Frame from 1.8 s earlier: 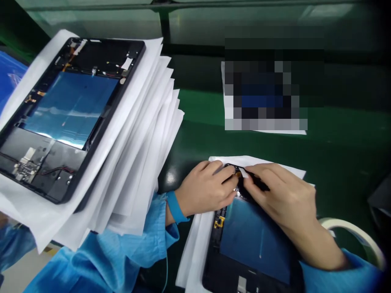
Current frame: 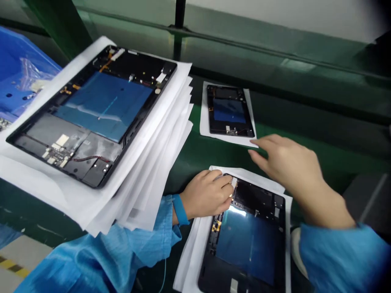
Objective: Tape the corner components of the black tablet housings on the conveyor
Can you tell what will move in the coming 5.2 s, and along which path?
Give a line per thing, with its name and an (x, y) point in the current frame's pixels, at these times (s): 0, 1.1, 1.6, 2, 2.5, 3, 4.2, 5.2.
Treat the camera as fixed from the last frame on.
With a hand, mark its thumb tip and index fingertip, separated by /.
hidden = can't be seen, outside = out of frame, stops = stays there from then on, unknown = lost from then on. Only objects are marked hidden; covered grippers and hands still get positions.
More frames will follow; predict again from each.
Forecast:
black tablet housing on white sheet: (230, 111) (275, 255) (260, 254) stops
small piece of white tape: outside outside outside (373, 244) (302, 229) (307, 233) (303, 233) (317, 223)
left hand: (233, 197)/(227, 191) (229, 166)/(230, 169) (233, 183)/(236, 176) (247, 191)/(252, 185) (298, 223)/(283, 218) (308, 225)/(287, 224) (301, 223)/(286, 222) (293, 223)/(282, 221)

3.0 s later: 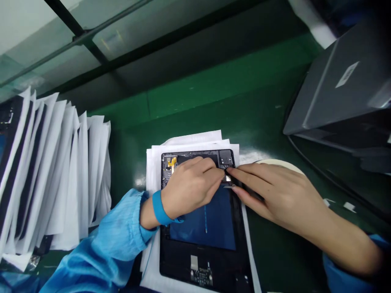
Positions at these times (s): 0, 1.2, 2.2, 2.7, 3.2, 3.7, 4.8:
small piece of white tape: (228, 182) (226, 184) (232, 168) (230, 170) (227, 168) (226, 168) (225, 173)
left hand: (223, 176)/(218, 180) (222, 176)/(219, 179) (221, 177)/(218, 179) (221, 176)/(217, 180) (221, 173)/(217, 178) (221, 175)/(217, 179) (225, 177)/(227, 173)
right hand: (236, 184)/(227, 172) (235, 188)/(224, 176) (233, 173)/(233, 167) (237, 173)/(232, 168) (232, 170)/(232, 167) (230, 171)/(230, 170) unknown

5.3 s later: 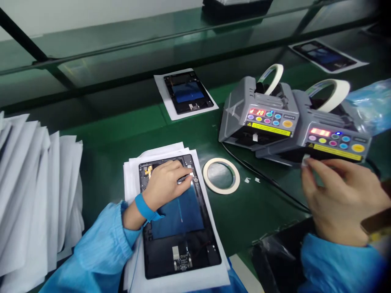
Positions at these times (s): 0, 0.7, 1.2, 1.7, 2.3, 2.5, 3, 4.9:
small piece of white tape: (226, 168) (132, 181) (138, 178) (140, 179) (138, 185) (140, 182) (145, 176) hidden
left hand: (191, 174)/(192, 173) (151, 196)/(152, 179) (148, 194)/(153, 181) (149, 195)/(153, 184) (151, 197)/(153, 188) (151, 197)/(153, 187) (143, 183)/(143, 174) outside

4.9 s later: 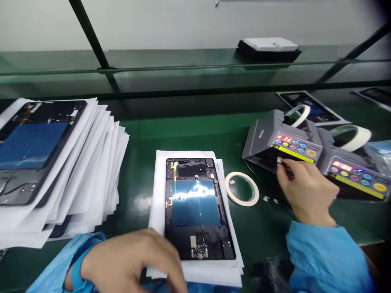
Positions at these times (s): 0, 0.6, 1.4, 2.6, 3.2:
small piece of white tape: (280, 160) (214, 169) (214, 175) (215, 170) (214, 170)
left hand: outside (204, 193)/(199, 193) (210, 174)/(207, 178) stops
right hand: (279, 162)/(284, 159) (218, 172)/(215, 170) (218, 177)/(213, 171) (219, 171)/(215, 166) (217, 171)/(217, 167)

